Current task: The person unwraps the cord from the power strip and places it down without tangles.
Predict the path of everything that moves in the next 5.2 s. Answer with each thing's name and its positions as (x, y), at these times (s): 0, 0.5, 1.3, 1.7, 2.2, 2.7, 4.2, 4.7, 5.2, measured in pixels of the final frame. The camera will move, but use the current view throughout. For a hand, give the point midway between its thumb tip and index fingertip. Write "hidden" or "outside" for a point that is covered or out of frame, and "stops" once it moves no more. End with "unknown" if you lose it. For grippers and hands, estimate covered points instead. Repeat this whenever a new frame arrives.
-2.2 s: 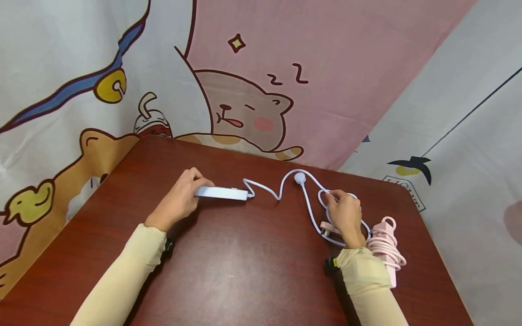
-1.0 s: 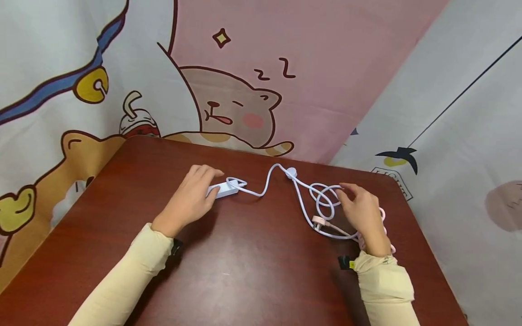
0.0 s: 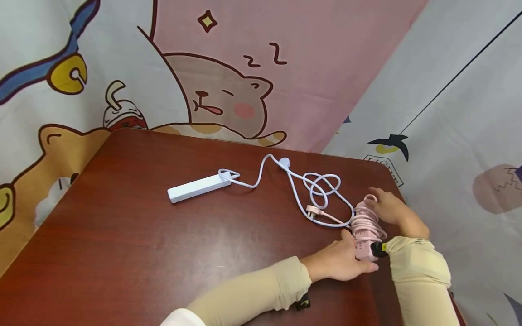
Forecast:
pink power strip with cord: (366, 229) (365, 228) (350, 214) (330, 186) (303, 162) (306, 166) (270, 156) (257, 150) (248, 146)
left hand: (371, 256) (373, 252) (339, 225) (315, 190) (285, 165) (285, 170) (249, 158) (242, 153) (232, 149)
right hand: (375, 195) (375, 203) (387, 202) (375, 181) (335, 187) (311, 202) (317, 203) (272, 182) (261, 177)

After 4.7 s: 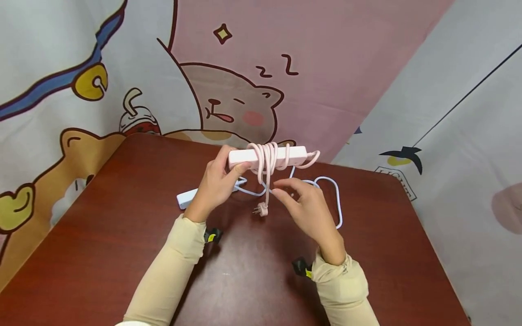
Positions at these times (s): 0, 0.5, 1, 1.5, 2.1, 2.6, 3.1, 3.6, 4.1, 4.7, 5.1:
pink power strip with cord: (268, 158) (258, 154) (256, 159) (264, 180) (258, 179) (250, 169) (242, 157) (243, 156) (246, 160) (250, 167) (250, 174)
left hand: (251, 160) (242, 156) (239, 159) (247, 172) (239, 168) (228, 159) (222, 152) (222, 153) (227, 155) (230, 159) (230, 162)
right hand: (280, 190) (270, 184) (288, 174) (310, 173) (316, 174) (312, 176) (301, 183) (299, 189) (299, 188) (314, 173) (320, 168)

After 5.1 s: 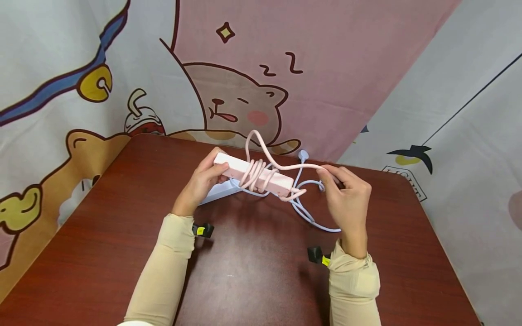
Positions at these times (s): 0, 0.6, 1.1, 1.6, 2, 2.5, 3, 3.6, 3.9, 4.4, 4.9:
pink power strip with cord: (254, 175) (247, 173) (239, 158) (236, 151) (237, 150) (239, 152) (238, 151) (237, 151) (242, 155) (247, 164) (249, 175)
left hand: (233, 163) (226, 160) (216, 153) (214, 149) (214, 150) (216, 150) (215, 150) (216, 149) (222, 152) (227, 158) (230, 161)
right hand: (326, 168) (341, 171) (336, 187) (331, 194) (326, 192) (292, 171) (283, 175) (281, 184) (288, 181) (304, 173) (313, 167)

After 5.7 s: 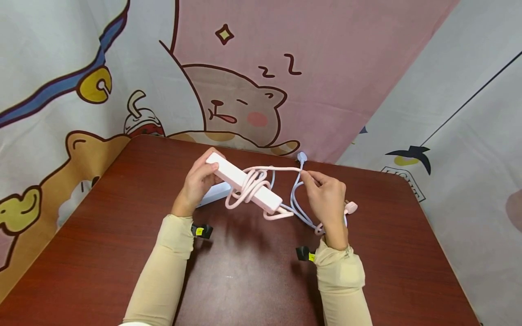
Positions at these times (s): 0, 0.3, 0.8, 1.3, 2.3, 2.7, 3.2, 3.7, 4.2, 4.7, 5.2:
pink power strip with cord: (244, 183) (241, 179) (242, 170) (239, 160) (238, 157) (239, 157) (240, 157) (237, 156) (240, 160) (241, 169) (239, 170)
left hand: (226, 164) (223, 160) (220, 156) (215, 152) (215, 151) (216, 151) (216, 151) (213, 150) (217, 153) stops
right hand: (308, 172) (305, 175) (300, 180) (295, 186) (290, 199) (286, 200) (258, 210) (264, 197) (285, 182) (311, 169) (317, 169)

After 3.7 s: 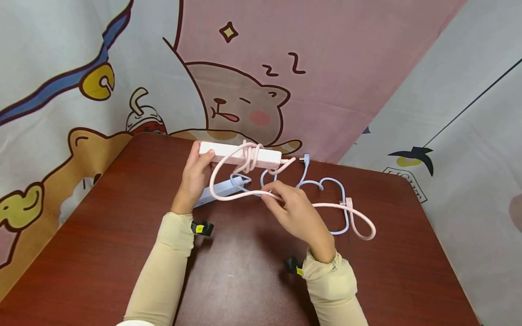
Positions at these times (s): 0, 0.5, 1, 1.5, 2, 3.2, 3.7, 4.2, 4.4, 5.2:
pink power strip with cord: (241, 155) (244, 159) (244, 168) (243, 169) (238, 164) (232, 152) (235, 152) (235, 151) (233, 150) (239, 163)
right hand: (267, 197) (288, 181) (315, 169) (320, 169) (319, 177) (319, 213) (261, 192) (251, 197) (251, 197) (292, 175)

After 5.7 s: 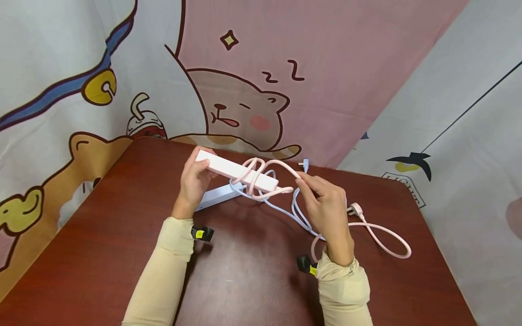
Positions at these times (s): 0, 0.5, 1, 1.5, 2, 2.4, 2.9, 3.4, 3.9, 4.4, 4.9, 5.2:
pink power strip with cord: (237, 170) (233, 165) (232, 158) (232, 156) (233, 157) (238, 163) (236, 177) (231, 171) (223, 153) (218, 146) (223, 148) (226, 148)
left hand: (217, 159) (211, 154) (208, 151) (208, 152) (210, 152) (216, 155) (217, 162) (210, 157) (199, 150) (195, 148) (200, 149) (201, 149)
right hand: (303, 177) (295, 184) (283, 199) (281, 198) (282, 197) (298, 186) (323, 172) (324, 177) (316, 196) (319, 214) (285, 182) (259, 181)

